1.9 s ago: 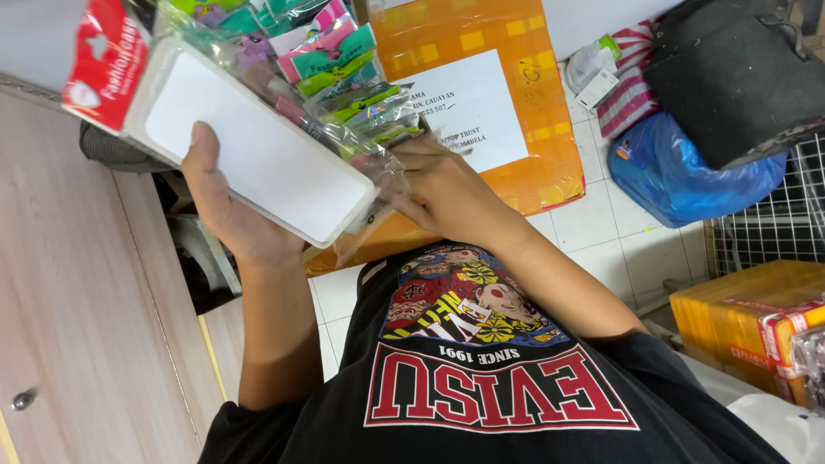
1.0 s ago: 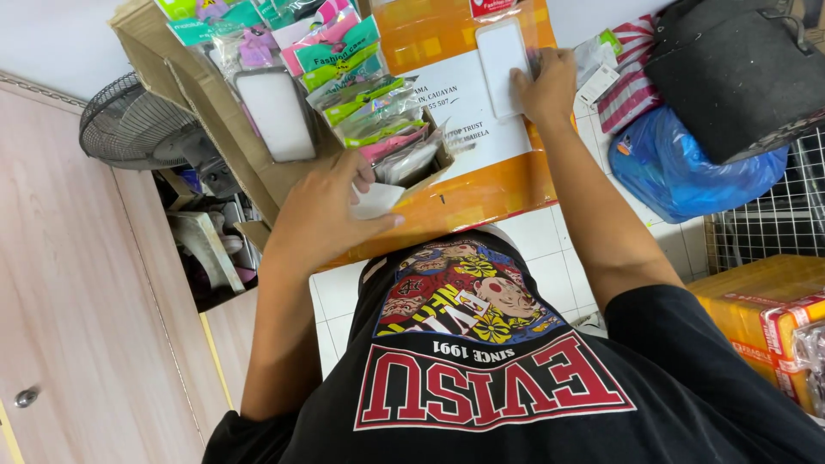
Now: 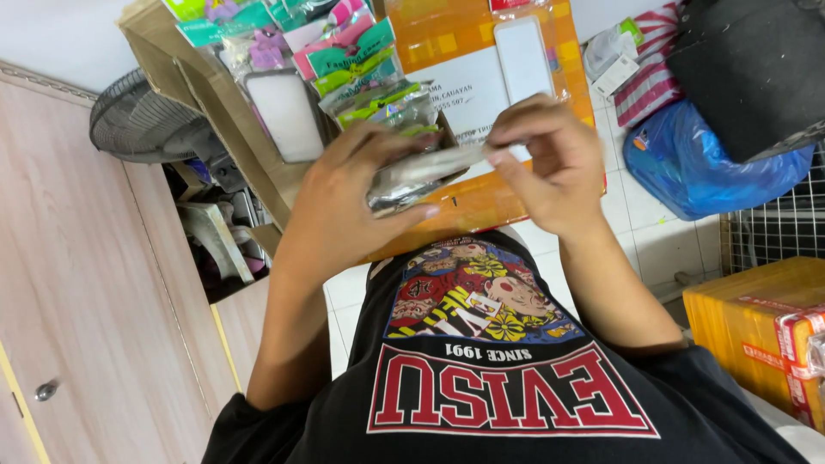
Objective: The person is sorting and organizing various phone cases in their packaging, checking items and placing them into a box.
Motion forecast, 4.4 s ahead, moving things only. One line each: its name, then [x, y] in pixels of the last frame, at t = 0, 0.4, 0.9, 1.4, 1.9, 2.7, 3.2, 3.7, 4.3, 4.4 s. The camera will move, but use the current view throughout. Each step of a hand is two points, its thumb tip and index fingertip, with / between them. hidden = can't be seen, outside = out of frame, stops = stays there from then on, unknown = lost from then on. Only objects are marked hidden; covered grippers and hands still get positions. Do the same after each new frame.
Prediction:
clear phone case with holographic 'Cool Metal Case' bag: [425, 174] [355, 106] [383, 127] [375, 135] [399, 139] [429, 158] [422, 182] [98, 238] [460, 91] [537, 52]
white foam insert: hidden hidden hidden hidden hidden [432, 166] [416, 208] [326, 204] [262, 167] [262, 167]
left hand: [434, 204]/[410, 153] [358, 103]/[348, 77] [314, 91]/[390, 62] [302, 97]/[376, 73] [345, 97]/[417, 84] [365, 107]/[456, 85] [385, 137]/[461, 138] outside [377, 148]/[364, 119] [371, 139]/[348, 105]
right hand: [489, 161]/[496, 143] [464, 189]/[466, 139] [464, 189]/[467, 183] [463, 207]/[467, 199] [451, 198]/[445, 184] [456, 268]/[469, 243] [440, 182]/[462, 131] [396, 200]/[400, 188] [500, 121]/[510, 116] [557, 56]/[559, 42]

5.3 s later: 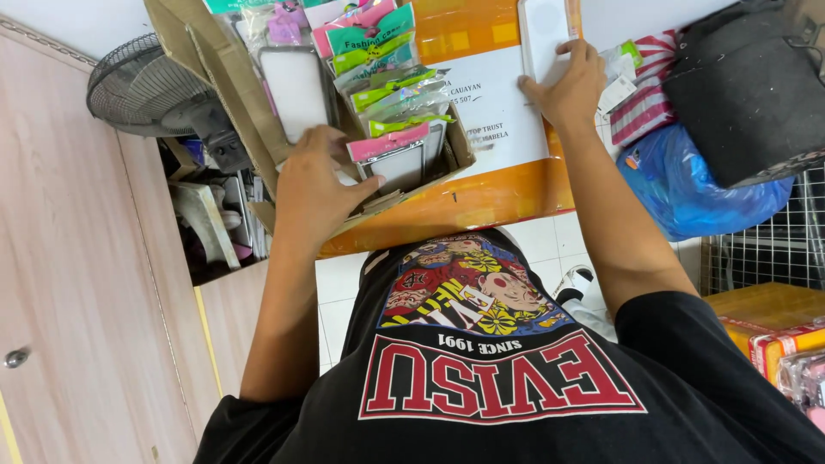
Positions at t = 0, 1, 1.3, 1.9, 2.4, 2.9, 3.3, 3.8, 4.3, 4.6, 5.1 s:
black-rimmed phone case with pink 'shock proof' bag: [393, 157] [394, 102] [385, 99] [403, 108] [410, 165] [410, 113] [430, 147] [365, 132] [223, 103] [412, 103] [546, 41]
white foam insert: hidden hidden hidden hidden [414, 172] [409, 115] [431, 159] [408, 152] [334, 164] [293, 170] [293, 170]
left hand: [378, 175]/[344, 146] [360, 87]/[409, 44] [350, 76]/[403, 32] [338, 65]/[415, 57] [271, 57]/[355, 39] [340, 67]/[425, 38] [386, 107]/[459, 143] [336, 102]/[405, 116] [168, 110]/[143, 16] [396, 115]/[394, 76] [405, 155]/[398, 120]
right hand: [525, 81]/[561, 52] [448, 172]/[471, 117] [468, 169]/[469, 144] [461, 193]/[462, 181] [478, 231]/[482, 229] [464, 209]/[471, 185] [438, 167]/[453, 91] [446, 139]/[462, 126] [420, 136]/[412, 111] [458, 141]/[448, 111] [557, 63]/[581, 42]

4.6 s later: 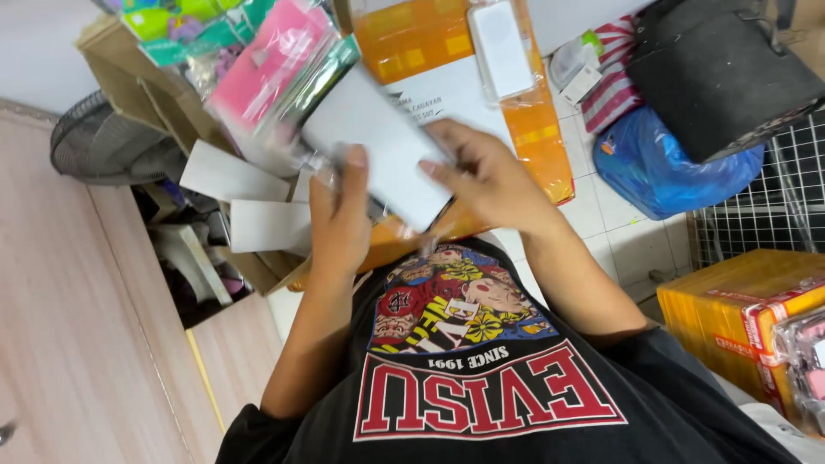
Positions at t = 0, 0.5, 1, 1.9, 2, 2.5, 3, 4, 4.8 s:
black-rimmed phone case with pink 'shock proof' bag: [374, 142] [505, 55] [499, 69] stops
grey-rimmed phone case with green 'CASE' bag: [375, 169] [380, 175] [371, 173] [328, 115] [336, 110] [353, 118] [359, 116] [414, 143] [403, 169]
white foam insert: hidden hidden hidden hidden hidden hidden hidden [422, 146] [412, 176]
left hand: [362, 151]/[357, 112] [378, 185]/[366, 153] [350, 181]/[340, 165] [308, 141]/[349, 96] [312, 126]/[369, 86] [323, 115]/[355, 95] [330, 114]/[368, 96] [398, 145]/[404, 109] [390, 150]/[403, 143]
right hand: [427, 166]/[415, 138] [520, 73]/[540, 52] [432, 172]/[430, 128] [434, 153]/[436, 119] [444, 146]/[442, 119] [461, 181]/[463, 180] [432, 177]/[442, 165] [441, 226]/[446, 192] [406, 191]/[436, 124]

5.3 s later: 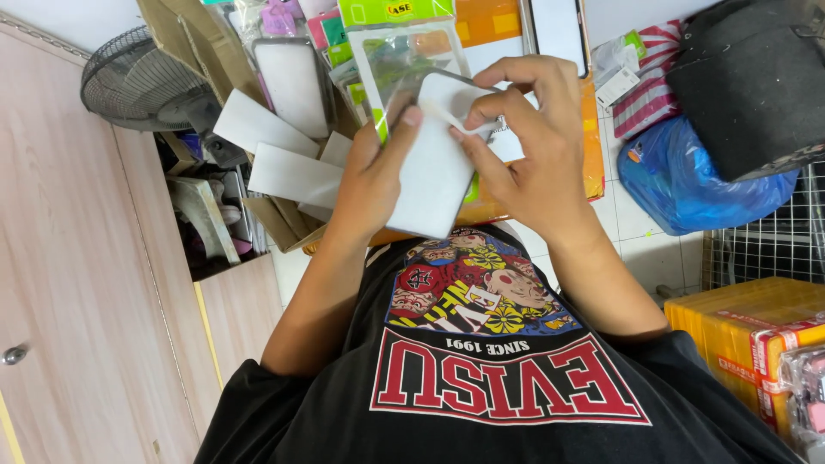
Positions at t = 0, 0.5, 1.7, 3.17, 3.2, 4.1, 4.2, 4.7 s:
grey-rimmed phone case with green 'CASE' bag: [428, 144] [427, 149] [415, 73] [565, 37] stops
cream phone case with pink print and clear bag: hidden hidden hidden [422, 131] [412, 125] [370, 90] [373, 96] [396, 126]
white foam insert: [436, 152] [438, 146] [314, 163] stops
left hand: [408, 110]/[428, 103] [444, 172]/[445, 135] [398, 124]/[385, 80] [400, 144]/[385, 125] [397, 140]/[381, 120] [314, 57]/[394, 41] [317, 61]/[397, 53] [303, 55]/[382, 50]
right hand: [462, 129]/[480, 119] [466, 100]/[491, 93] [471, 84]/[451, 73] [541, 38]/[556, 12] [531, 45]/[544, 19] [455, 150]/[477, 109] [460, 155]/[465, 137] [453, 181]/[450, 169]

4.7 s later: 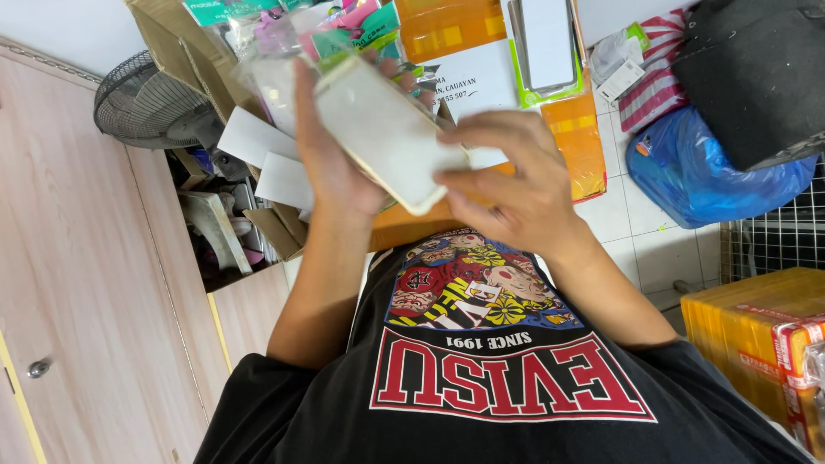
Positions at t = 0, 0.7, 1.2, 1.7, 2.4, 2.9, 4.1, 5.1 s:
cream phone case with pink print and clear bag: [387, 133] [424, 134] [285, 84] [332, 113] [545, 39] [533, 39] stops
dark-rimmed phone case with holographic 'Fashion' bag: hidden hidden hidden hidden [407, 128] [404, 128] [343, 104] [294, 111]
white foam insert: [389, 135] [428, 125] [449, 112] [417, 150] [398, 172] [324, 171] stops
left hand: [291, 68]/[370, 58] [368, 95]/[447, 72] [223, 67]/[272, 38] [306, 106]/[316, 44] [384, 171]/[366, 155] [392, 146]/[367, 142] [312, 95]/[351, 48] [236, 105]/[281, 52]
right hand: [447, 184]/[442, 172] [458, 192]/[464, 158] [487, 135]/[517, 120] [459, 101]/[441, 87] [554, 60]/[577, 30] [505, 89]/[564, 26] [439, 137]/[424, 127] [369, 152]/[359, 102]

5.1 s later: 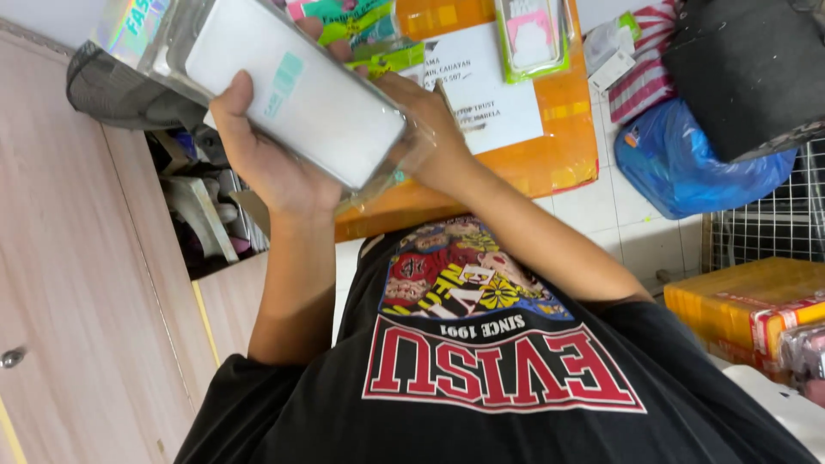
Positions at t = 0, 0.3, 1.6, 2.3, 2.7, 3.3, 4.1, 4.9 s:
dark-rimmed phone case with holographic 'Fashion' bag: [297, 90] [318, 83] [416, 146] [465, 137] [399, 109] [213, 132] [530, 20] [536, 15]
pink-rimmed phone case with green 'CASE' bag: [391, 62] [391, 62] [391, 62] [391, 62] [391, 62] [391, 62] [391, 62] [361, 65]
white foam insert: hidden hidden [421, 150] [466, 144] [469, 137] [366, 125] [388, 169] [388, 169]
left hand: [238, 81]/[285, 28] [267, 74]/[314, 17] [299, 44]/[367, 40] [421, 85]/[497, 101] [352, 70]/[425, 68] [139, 150]/[192, 71] [382, 111]/[353, 89] [338, 71]/[322, 49]
right hand: [371, 138]/[361, 86] [368, 169]/[355, 115] [486, 210]/[506, 210] [487, 146]/[508, 90] [504, 142]/[533, 132] [371, 133]/[377, 102] [538, 33]/[557, 11] [508, 41]/outside

